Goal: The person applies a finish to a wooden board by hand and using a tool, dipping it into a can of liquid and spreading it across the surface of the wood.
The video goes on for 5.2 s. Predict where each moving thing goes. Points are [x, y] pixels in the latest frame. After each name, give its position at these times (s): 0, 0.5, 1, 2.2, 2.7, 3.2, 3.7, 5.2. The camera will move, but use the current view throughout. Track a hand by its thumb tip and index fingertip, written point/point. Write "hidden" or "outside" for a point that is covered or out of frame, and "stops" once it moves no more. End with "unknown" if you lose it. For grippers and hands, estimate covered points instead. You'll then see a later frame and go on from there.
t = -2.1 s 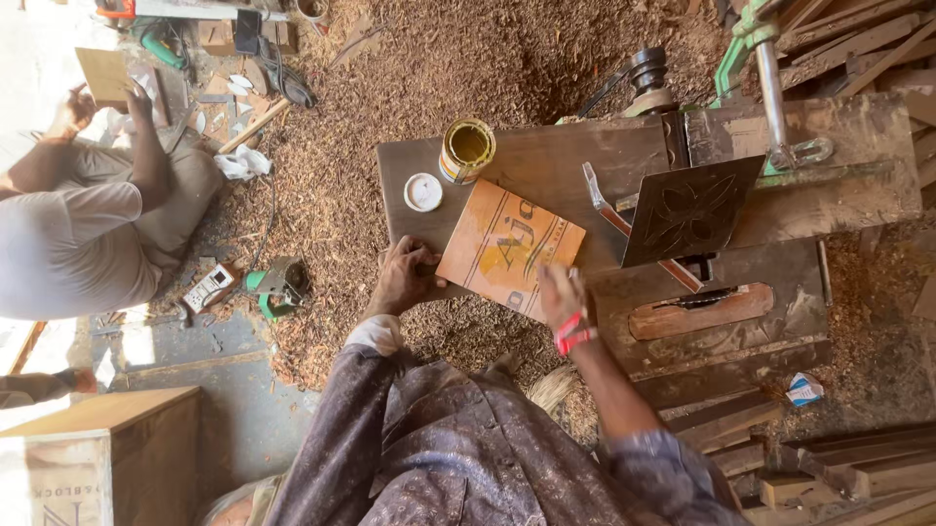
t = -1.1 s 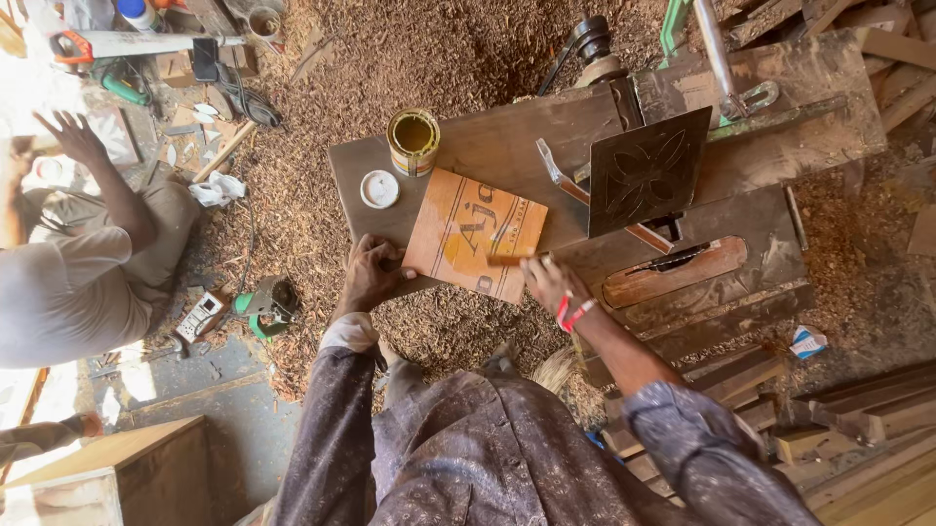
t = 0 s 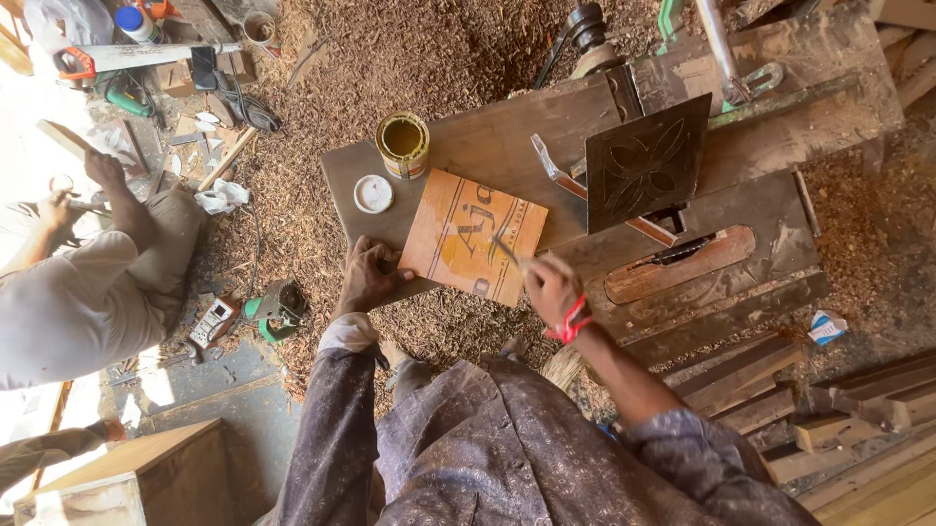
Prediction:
square printed plywood board: [474, 237] [475, 238] [477, 235] [479, 227] [495, 240] stops
flat spreader strip: [506, 250] [489, 268] [473, 285] [564, 192] [532, 236] [487, 259] [530, 251] [415, 258]
left hand: [413, 279]/[394, 266] [414, 276]/[396, 264] [415, 276]/[395, 265] [457, 314]/[442, 297] [433, 293]/[418, 247] [428, 295]/[423, 253] [409, 285]/[420, 256] [375, 302]/[358, 273]
right hand: [527, 271]/[522, 267] [529, 270]/[530, 270] [502, 309]/[496, 293] [571, 212]/[573, 216] [546, 265]/[543, 262] [501, 283]/[500, 273] [532, 281]/[536, 284] [424, 271]/[428, 262]

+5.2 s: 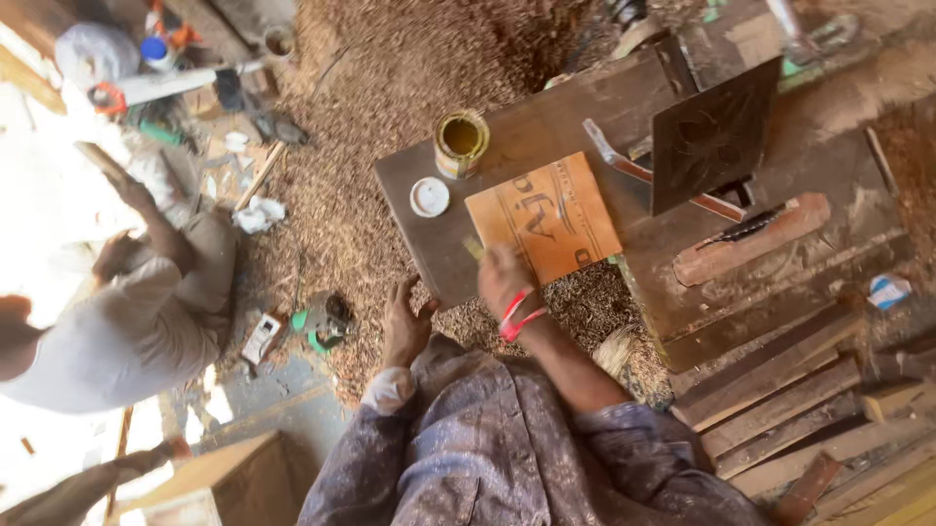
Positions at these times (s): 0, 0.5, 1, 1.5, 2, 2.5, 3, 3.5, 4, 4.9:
small tin can of finish: [461, 143] [461, 143] [461, 143] [461, 143] [461, 143] [503, 144] [546, 203] [593, 261] [597, 294] [589, 322]
flat spreader strip: [475, 250] [484, 229] [492, 208] [533, 238] [498, 112] [528, 113] [598, 194] [650, 264] [653, 307] [729, 242]
left hand: [437, 297]/[417, 269] [442, 299]/[420, 272] [444, 297]/[425, 271] [442, 294]/[424, 268] [480, 206]/[427, 163] [519, 175]/[470, 128] [558, 244]/[501, 181] [607, 294]/[543, 239] [619, 332]/[555, 277] [627, 364]/[543, 302]
right hand: [485, 262]/[488, 253] [487, 257]/[488, 246] [511, 210]/[509, 207] [549, 251]/[547, 244] [516, 119]/[514, 110] [544, 131]/[541, 118] [626, 190]/[626, 172] [687, 247]/[685, 239] [699, 282]/[683, 285] [812, 208]/[815, 197]

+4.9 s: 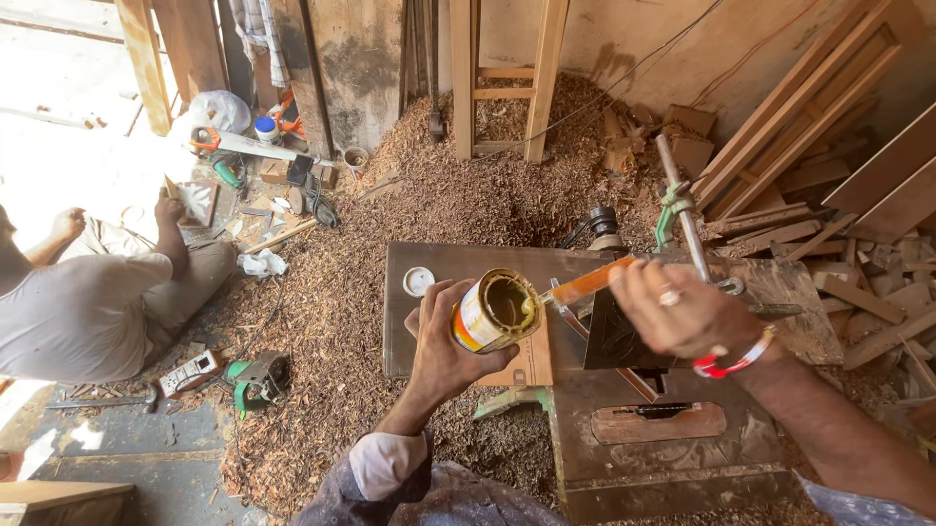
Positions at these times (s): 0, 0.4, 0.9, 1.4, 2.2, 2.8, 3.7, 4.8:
small tin can of finish: [496, 311] [488, 318] [444, 309] [427, 301] [425, 285] [420, 288] [433, 242] [434, 247]
round can lid: [418, 282] [418, 282] [418, 282] [418, 282] [412, 238] [420, 285] [432, 236] [435, 238]
flat spreader strip: [588, 283] [538, 284] [527, 330] [568, 398] [596, 415] [582, 384] [534, 305] [570, 298]
left hand: [511, 353]/[472, 283] [503, 361]/[470, 293] [466, 338]/[428, 289] [439, 324]/[406, 277] [421, 243]/[418, 213] [438, 298]/[426, 271] [452, 282]/[441, 247] [442, 313]/[440, 287]
right hand: [632, 276]/[629, 262] [574, 300]/[567, 284] [552, 356]/[549, 349] [570, 421]/[568, 412] [593, 437]/[591, 434] [582, 413]/[579, 409] [548, 326]/[545, 319] [567, 309]/[566, 299]

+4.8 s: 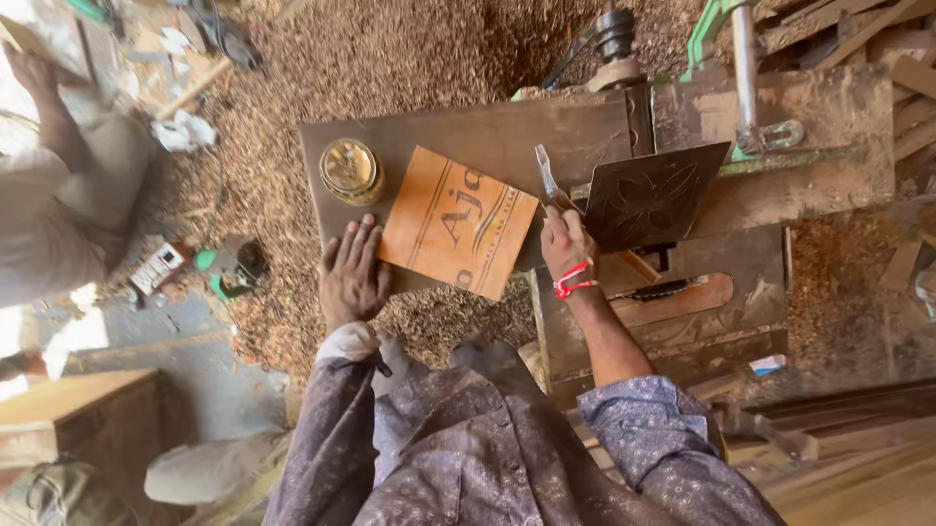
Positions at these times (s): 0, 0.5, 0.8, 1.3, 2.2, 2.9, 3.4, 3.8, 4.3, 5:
flat spreader strip: [554, 206] [546, 214] [553, 206] [545, 212] [485, 297] [499, 305] [502, 297] [522, 308] [503, 297] [476, 280]
right hand: [551, 221]/[549, 208] [548, 244]/[553, 243] [555, 238]/[559, 238] [547, 246]/[552, 248] [512, 321]/[504, 302] [495, 337]/[499, 330] [521, 323]/[519, 312] [533, 333]/[533, 323] [503, 334]/[499, 316] [505, 308]/[502, 300]

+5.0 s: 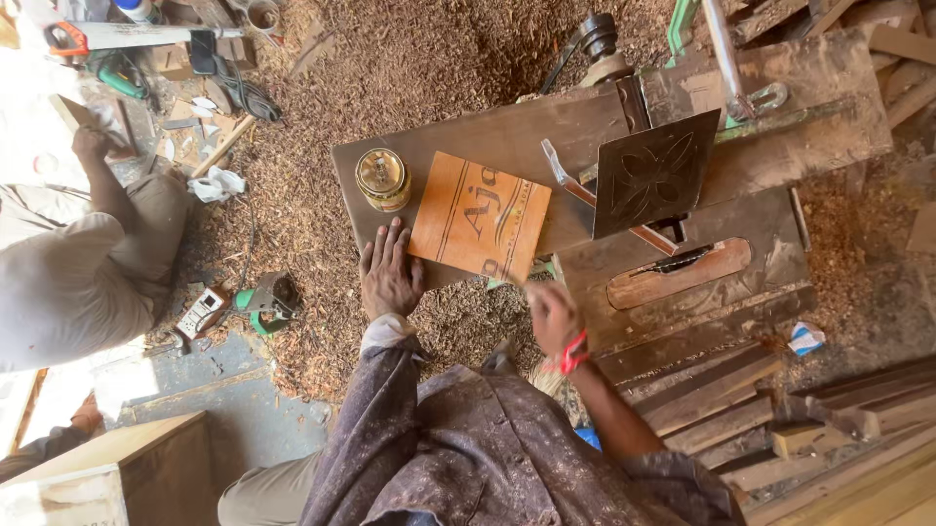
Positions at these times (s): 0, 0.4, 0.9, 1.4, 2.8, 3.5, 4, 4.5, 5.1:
flat spreader strip: [505, 275] [471, 172] [454, 170] [454, 159] [479, 169] [494, 212] [488, 218] [502, 231] [511, 246]
right hand: [535, 297]/[531, 291] [499, 180]/[491, 173] [475, 165]/[471, 164] [472, 153]/[468, 151] [488, 151]/[470, 162] [522, 229]/[518, 220] [511, 247]/[511, 238] [522, 233]/[520, 236] [525, 253]/[529, 262]

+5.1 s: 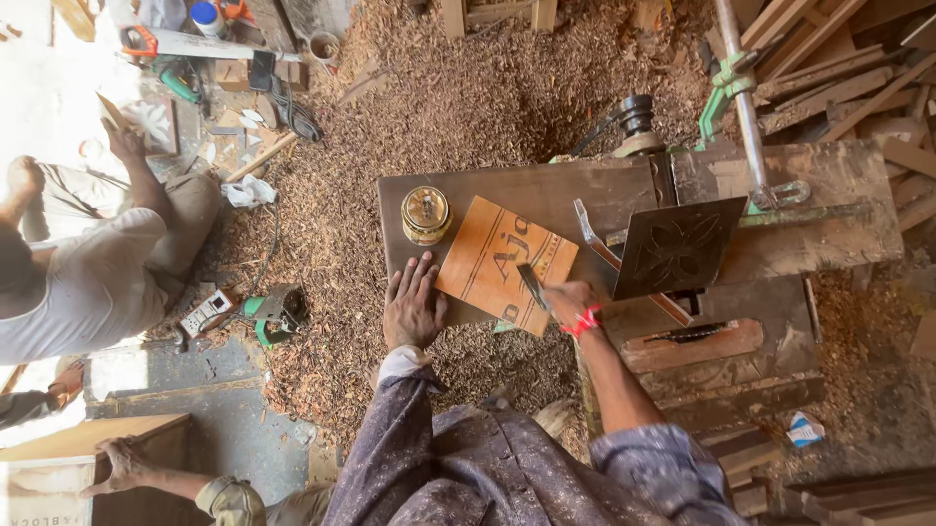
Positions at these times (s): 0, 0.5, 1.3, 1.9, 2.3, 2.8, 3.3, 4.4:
flat spreader strip: [532, 285] [500, 222] [484, 213] [487, 215] hidden hidden hidden hidden
left hand: [440, 294]/[433, 265] [438, 291]/[433, 262] [439, 295]/[431, 264] [439, 286]/[432, 258] [437, 282]/[436, 266] [357, 371]/[359, 365] [393, 455]/[389, 452] [381, 444]/[372, 442]
right hand: [546, 294]/[548, 303] [527, 232]/[518, 222] [508, 228]/[508, 226] [506, 226]/[506, 221] [495, 307]/[492, 297] [477, 329]/[475, 320] [518, 309]/[513, 295] [523, 303]/[526, 303]

